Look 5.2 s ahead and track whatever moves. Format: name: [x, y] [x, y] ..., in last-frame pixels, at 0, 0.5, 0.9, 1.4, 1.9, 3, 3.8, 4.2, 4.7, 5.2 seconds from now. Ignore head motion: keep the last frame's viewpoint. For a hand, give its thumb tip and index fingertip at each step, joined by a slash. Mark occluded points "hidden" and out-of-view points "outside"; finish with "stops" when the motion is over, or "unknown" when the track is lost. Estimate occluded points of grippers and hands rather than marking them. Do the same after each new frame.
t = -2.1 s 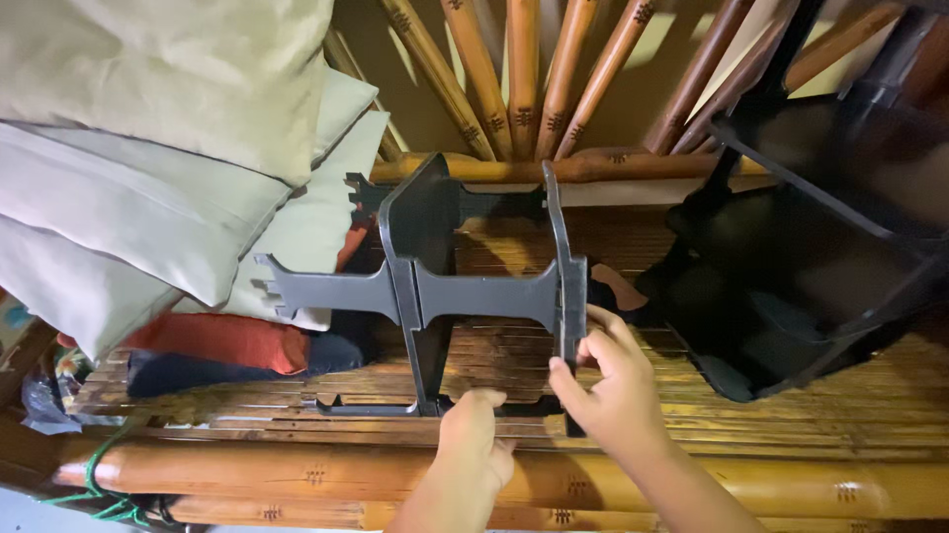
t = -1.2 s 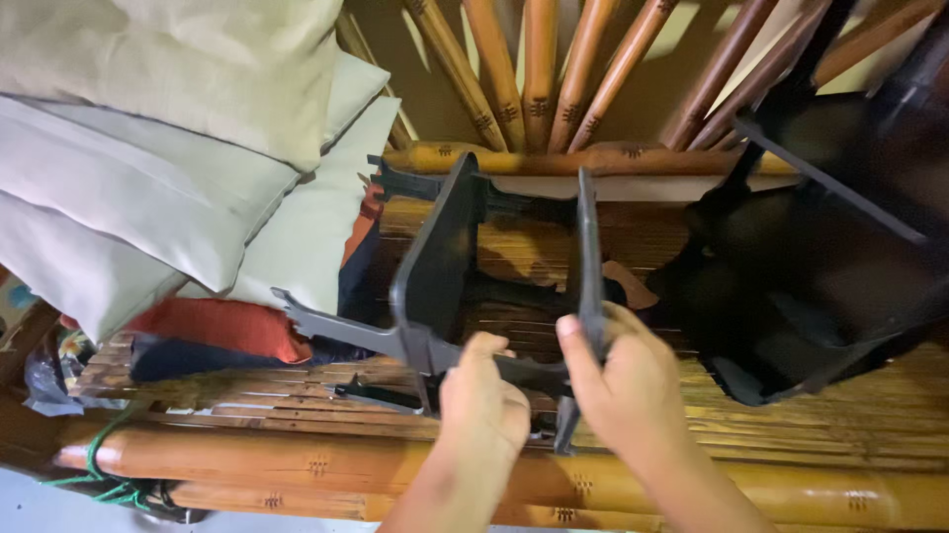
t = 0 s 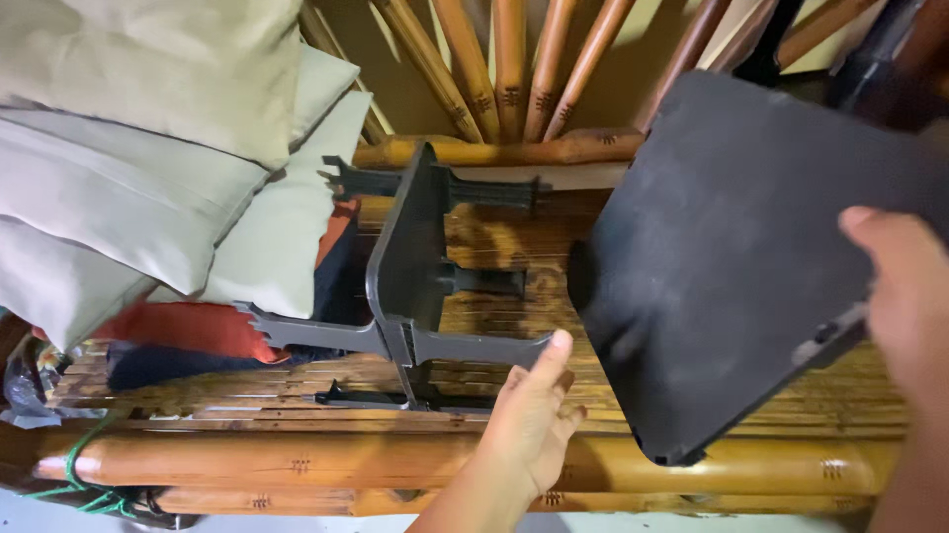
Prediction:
black plastic shelf panel: [749, 252] [822, 259] [937, 357] outside outside outside outside outside hidden hidden
black plastic shelf tray with legs: [409, 266] [409, 266] [409, 266] [409, 266] [409, 266] [409, 266] [409, 266] [409, 266] [448, 274] [430, 282]
flat black plastic shelf leg: [477, 349] [477, 349] [477, 349] [477, 349] [477, 349] [477, 349] [477, 349] [477, 349] [468, 382] [527, 382]
flat black plastic shelf leg: [492, 192] [492, 192] [492, 192] [492, 192] [492, 192] [492, 192] [492, 192] [492, 192] [557, 211] [537, 213]
curved black plastic shelf leg: [486, 280] [486, 280] [486, 280] [486, 280] [486, 280] [486, 280] [486, 280] [486, 280] [525, 293] [521, 299]
curved black plastic shelf leg: [463, 403] [463, 403] [463, 403] [463, 403] [463, 403] [463, 403] [463, 403] [463, 403] [467, 418] [492, 434]
left hand: [562, 345]/[556, 351] [654, 354]/[649, 331] [786, 428]/[766, 376] outside outside outside [907, 480]/[906, 410] [411, 298]/[369, 264] [415, 312]/[409, 312] [396, 317]/[393, 293]
right hand: [854, 212]/[851, 249] outside outside outside outside outside [887, 465]/outside [526, 375]/[526, 312] [468, 396]/[495, 396] [529, 414]/[540, 375]

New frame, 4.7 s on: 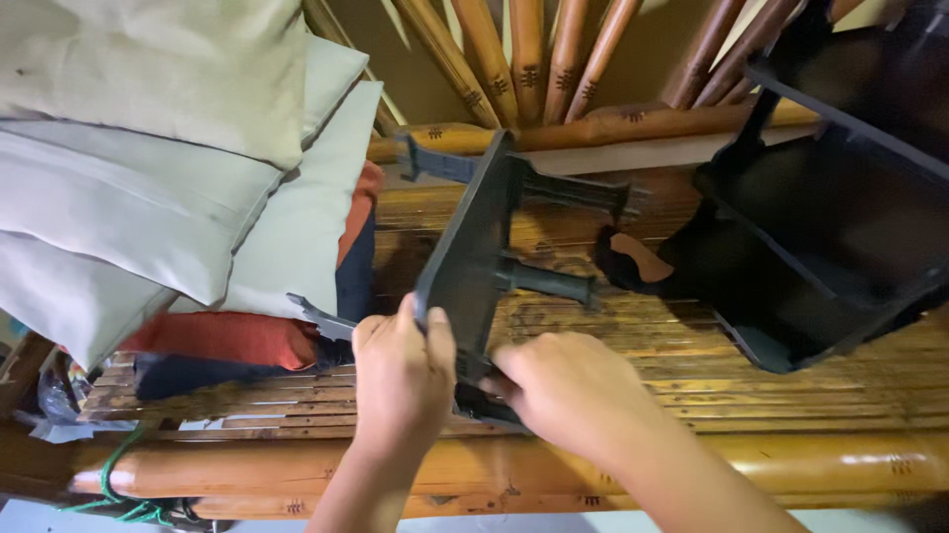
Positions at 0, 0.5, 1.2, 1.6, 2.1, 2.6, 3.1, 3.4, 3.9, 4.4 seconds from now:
black plastic shelf tray with legs: [467, 266] [450, 276] [448, 292] [478, 296] [476, 296] [495, 226] [512, 269] [515, 267] [501, 262] [505, 257]
flat black plastic shelf leg: [497, 381] [560, 377] [696, 410] [732, 420] stops
flat black plastic shelf leg: [578, 192] [558, 196] [577, 214] [656, 248] [654, 258] [609, 252] [552, 354] [554, 358] [595, 345] [655, 374]
curved black plastic shelf leg: [549, 281] [545, 287] [550, 304] [597, 326] [590, 330] [652, 177] [642, 221] [643, 227] [626, 219] [626, 220]
curved black plastic shelf leg: [497, 415] [524, 430] [510, 443] [500, 472] [489, 464] [539, 270] [563, 286] [561, 281] [544, 280] [551, 283]
curved black plastic shelf leg: hidden hidden hidden hidden hidden [477, 192] [482, 232] [473, 225] stops
curved black plastic shelf leg: hidden hidden hidden hidden hidden [567, 62] [503, 133] [505, 130] [487, 131] [486, 132]
left hand: [436, 310]/[429, 309] [417, 316]/[412, 290] [385, 317]/[391, 320] [390, 339]/[396, 338] [385, 335]/[393, 335] [406, 338]/[401, 307] [478, 326]/[457, 335] [468, 324]/[451, 338] [443, 311]/[434, 335] [446, 318]/[435, 339]
right hand: [497, 395]/[526, 394] [563, 410]/[572, 367] [643, 363]/[662, 340] [741, 221]/[670, 258] [682, 278]/[641, 279] [623, 315]/[613, 261] [552, 399]/[568, 340] [556, 397]/[559, 338] [602, 406]/[610, 371] [660, 402]/[670, 376]

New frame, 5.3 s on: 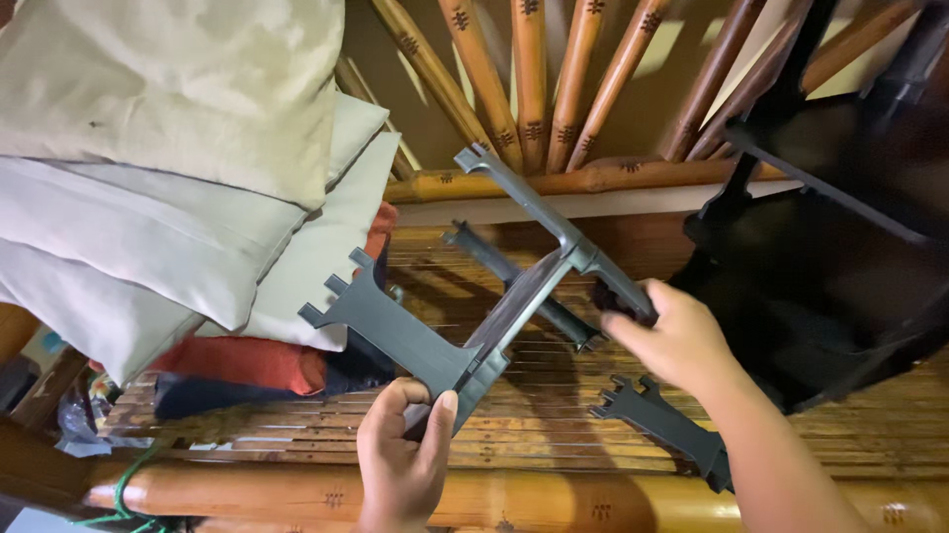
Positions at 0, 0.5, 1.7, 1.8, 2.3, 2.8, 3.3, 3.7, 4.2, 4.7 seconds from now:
black plastic shelf tray with legs: [512, 314] [507, 291] [502, 302] [497, 298] [449, 296] [494, 304] [488, 334] [494, 319] [530, 306] [514, 314]
curved black plastic shelf leg: [620, 284] [573, 296] [489, 404] [490, 402] [600, 392] [629, 408] [634, 437] stops
curved black plastic shelf leg: [566, 321] [617, 223] [581, 272] [577, 266] [553, 232] [588, 274] [598, 316] [622, 281] [700, 247] [597, 320]
curved black plastic shelf leg: [482, 255] [529, 158] [490, 198] [483, 193] [434, 184] [482, 194] [517, 215] [514, 178] [523, 136] [447, 272]
curved black plastic shelf leg: [519, 192] [482, 203] [409, 324] [408, 324] [330, 318] [382, 335] [375, 358] [353, 367] [388, 450] [410, 407]
left hand: [450, 394]/[436, 408] [451, 385]/[411, 365] [468, 341]/[474, 333] [469, 342]/[474, 334] [383, 311]/[392, 309] [449, 350]/[446, 358] [437, 368]/[434, 378] [416, 379]/[415, 385] [477, 453]/[459, 436] [444, 392]/[420, 403]
right hand: [608, 320]/[626, 311] [597, 317]/[625, 298] [558, 433]/[559, 401] [559, 421]/[562, 388] [617, 412]/[634, 374] [641, 421]/[643, 373] [624, 398]/[641, 396] [612, 316]/[633, 312] [699, 274]/[706, 264] [616, 341]/[642, 319]

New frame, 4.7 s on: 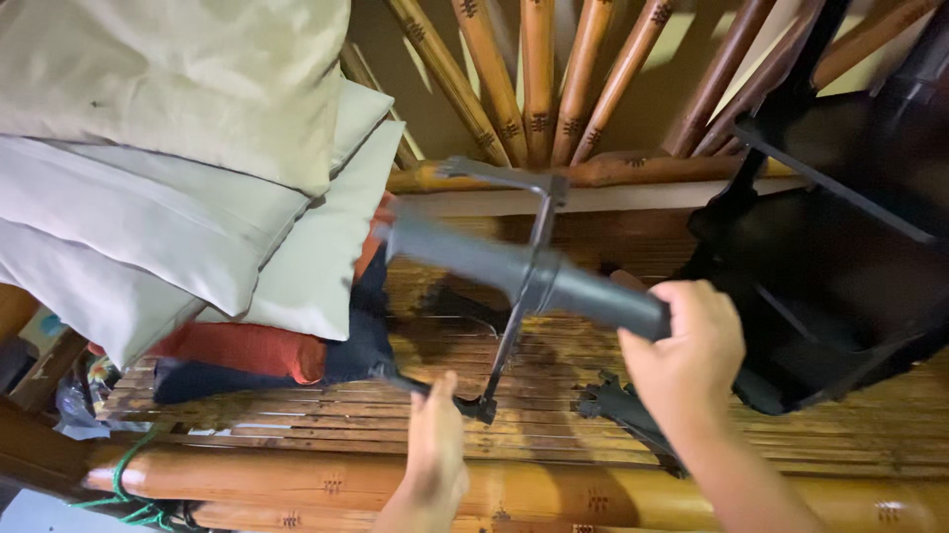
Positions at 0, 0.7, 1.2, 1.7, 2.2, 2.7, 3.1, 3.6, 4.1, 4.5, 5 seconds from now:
black plastic shelf tray with legs: [522, 296] [501, 289] [505, 302] [509, 300] [472, 317] [496, 302] [498, 302] [541, 310] [507, 335] [505, 339] [490, 314]
curved black plastic shelf leg: [608, 301] [519, 373] [523, 384] [521, 387] [579, 379] [635, 393] [629, 391] [688, 418] [688, 418] hidden hidden
bunch of black plastic shelf legs: hidden hidden hidden hidden hidden hidden hidden [688, 418] [688, 418] [621, 384] [673, 405]
curved black plastic shelf leg: [457, 252] [388, 317] [387, 311] [389, 305] [357, 313] [376, 305] [378, 305] [433, 318] [483, 369] [513, 391] [519, 372]
curved black plastic shelf leg: [415, 388] [374, 399] [368, 387] hidden hidden hidden hidden [376, 355] [366, 347] [382, 321] [390, 304]
left hand: [450, 374]/[425, 384] [440, 311]/[433, 317] [433, 308]/[435, 316] [431, 303]/[430, 312] [392, 300]/[395, 310] [419, 301]/[419, 308] [422, 301]/[421, 311] [478, 330]/[472, 328] [525, 392]/[507, 368] [541, 404]/[513, 387] [547, 372]/[496, 336]
right hand: [625, 323]/[653, 301] [537, 402]/[549, 367] [540, 415]/[548, 378] [539, 424]/[546, 386] [585, 418]/[607, 389] [626, 403]/[637, 372] [618, 404]/[635, 367] [561, 313]/[547, 320] [561, 356]/[560, 373] [625, 423]/[628, 362] [657, 415]/[678, 371]

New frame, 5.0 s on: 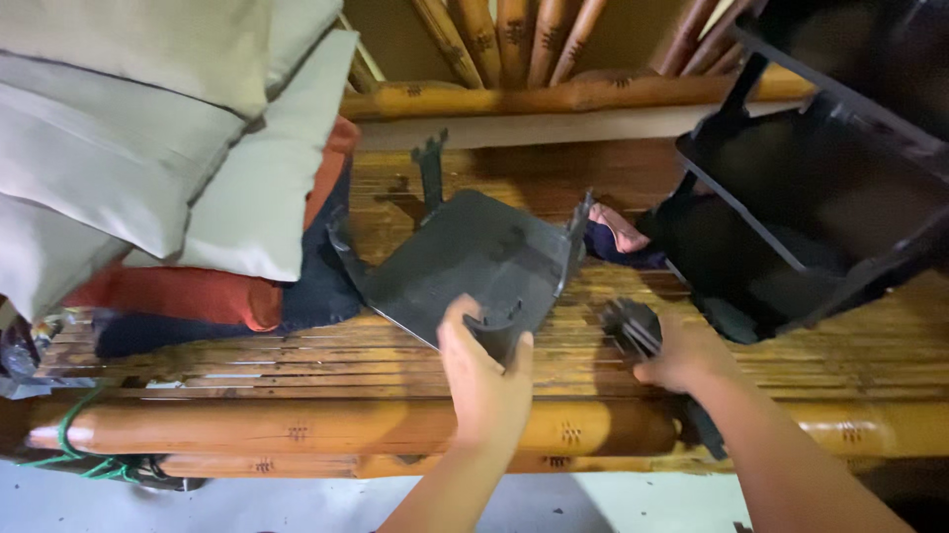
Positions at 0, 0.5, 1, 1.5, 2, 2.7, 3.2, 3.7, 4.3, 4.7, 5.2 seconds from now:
black plastic shelf tray with legs: [467, 271] [479, 289] [479, 289] [479, 289] [479, 289] [479, 289] [479, 289] [479, 289] [479, 289] [493, 284] [479, 295]
bunch of black plastic shelf legs: [660, 363] [792, 306] outside outside outside outside outside hidden hidden hidden hidden
curved black plastic shelf leg: [497, 333] [521, 330] hidden hidden hidden hidden hidden hidden [497, 335] [567, 324] [575, 324]
curved black plastic shelf leg: [348, 259] [371, 253] [371, 253] [371, 253] [371, 253] [371, 253] [371, 253] [371, 253] [371, 253] [383, 292] [382, 341]
left hand: [528, 332]/[471, 294] [680, 373]/[676, 337] outside/[878, 478] outside/[862, 531] outside/[868, 532] outside [866, 532]/[845, 474] [658, 336]/[655, 284] [478, 326]/[475, 307] [507, 361]/[500, 328] [535, 381]/[551, 343]
right hand: [641, 373]/[663, 327] [747, 315]/[767, 287] [891, 486]/[908, 432] outside outside outside [818, 522]/[841, 487] [691, 375]/[713, 325] [492, 340]/[518, 297] [548, 331]/[557, 331] [552, 334]/[570, 344]

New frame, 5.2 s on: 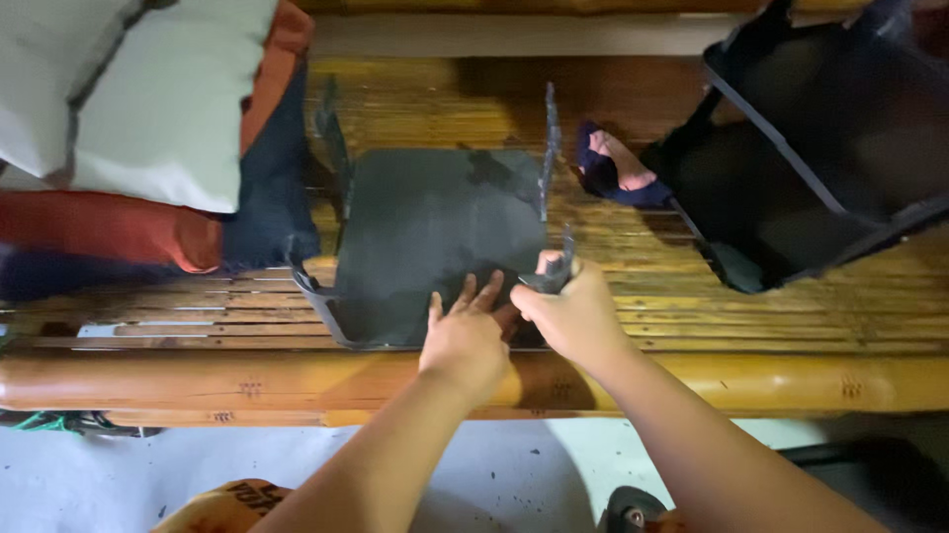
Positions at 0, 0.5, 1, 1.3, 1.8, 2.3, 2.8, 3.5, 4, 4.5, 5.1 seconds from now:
black plastic shelf tray with legs: [437, 244] [436, 248] [437, 243] [451, 265] [441, 256] [415, 246] [465, 234] [419, 249] stops
curved black plastic shelf leg: [549, 281] [584, 280] [530, 306] [548, 297] [577, 258] [622, 308] stops
curved black plastic shelf leg: [316, 296] [306, 291] [306, 291] [310, 279] [317, 260] [345, 262] [516, 315] [528, 290] [522, 289] [565, 255] [576, 270]
left hand: [499, 345]/[519, 303] [508, 331]/[524, 298] [484, 317]/[496, 293] [389, 232]/[367, 173] [334, 226]/[336, 219] [361, 224]/[355, 214] [481, 271]/[491, 234] [488, 335]/[501, 293] [479, 337]/[499, 303] [481, 329]/[500, 296] [483, 337]/[499, 298]
right hand: [520, 293]/[542, 305] [520, 271]/[553, 283] [518, 337]/[518, 284] [524, 321]/[554, 271] [563, 284]/[600, 243] [527, 310]/[543, 267] [474, 333]/[477, 328] [499, 302]/[513, 305] [496, 299]/[519, 305] [534, 265]/[547, 270] [561, 297]/[589, 251]

